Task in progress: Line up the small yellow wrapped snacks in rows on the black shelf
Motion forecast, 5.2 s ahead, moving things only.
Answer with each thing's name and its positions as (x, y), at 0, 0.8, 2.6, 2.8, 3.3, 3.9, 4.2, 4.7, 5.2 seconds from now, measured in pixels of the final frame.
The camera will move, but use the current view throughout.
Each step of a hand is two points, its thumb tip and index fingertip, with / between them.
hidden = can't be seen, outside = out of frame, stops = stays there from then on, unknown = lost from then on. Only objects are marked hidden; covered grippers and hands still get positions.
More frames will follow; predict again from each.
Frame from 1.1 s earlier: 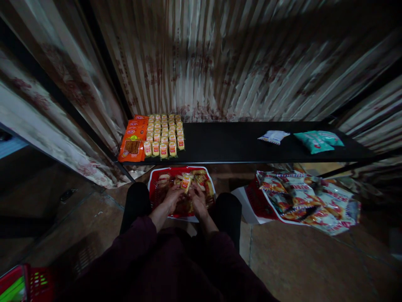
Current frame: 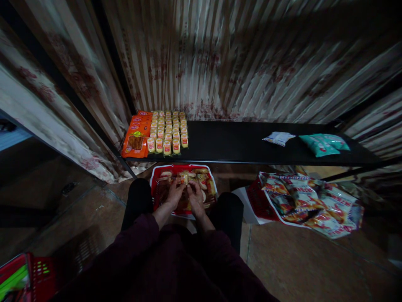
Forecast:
small yellow wrapped snack: (184, 179) (185, 178) (183, 181) (184, 180) (184, 178) (188, 179) (189, 175) (191, 167) (193, 150)

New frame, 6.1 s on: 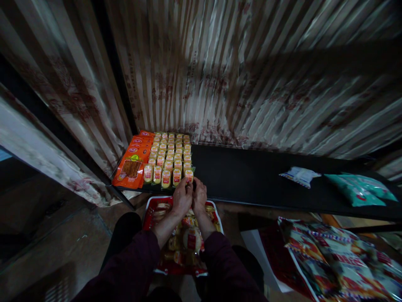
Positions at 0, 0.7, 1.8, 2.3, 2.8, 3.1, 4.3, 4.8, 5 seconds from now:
right hand: (192, 183)/(191, 178) (191, 183)/(191, 177) (209, 205)/(209, 198) (186, 233)/(182, 229) (192, 227)/(188, 218) (190, 226)/(187, 217) (188, 228)/(188, 219) (188, 229)/(188, 221) (188, 232)/(187, 222)

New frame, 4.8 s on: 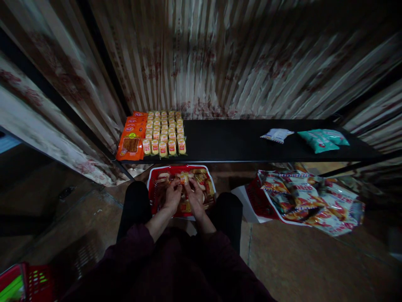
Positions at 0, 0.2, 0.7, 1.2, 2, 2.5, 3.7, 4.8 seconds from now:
small yellow wrapped snack: (183, 179) (182, 178) (179, 180) (178, 180) (180, 180) (179, 179) (181, 179) (193, 172)
left hand: (182, 186)/(182, 182) (184, 184)/(182, 181) (180, 184)/(179, 182) (179, 184)/(178, 184) (176, 184)/(176, 180) (179, 183)/(179, 183) (182, 184)/(179, 183) (183, 191)/(186, 190)

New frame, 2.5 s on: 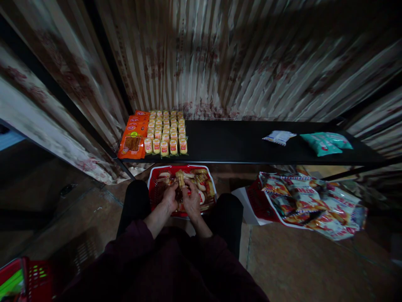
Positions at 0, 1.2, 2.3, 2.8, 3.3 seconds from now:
small yellow wrapped snack: (180, 179) (182, 178) (195, 172) (194, 167) (190, 164)
left hand: (180, 183)/(179, 183) (182, 184)/(180, 182) (184, 191)/(187, 190) (183, 178)/(185, 173) (185, 172)/(188, 167)
right hand: (185, 187)/(183, 180) (184, 189)/(185, 181) (192, 179)/(193, 175) (194, 172)/(194, 168) (190, 168)/(188, 166)

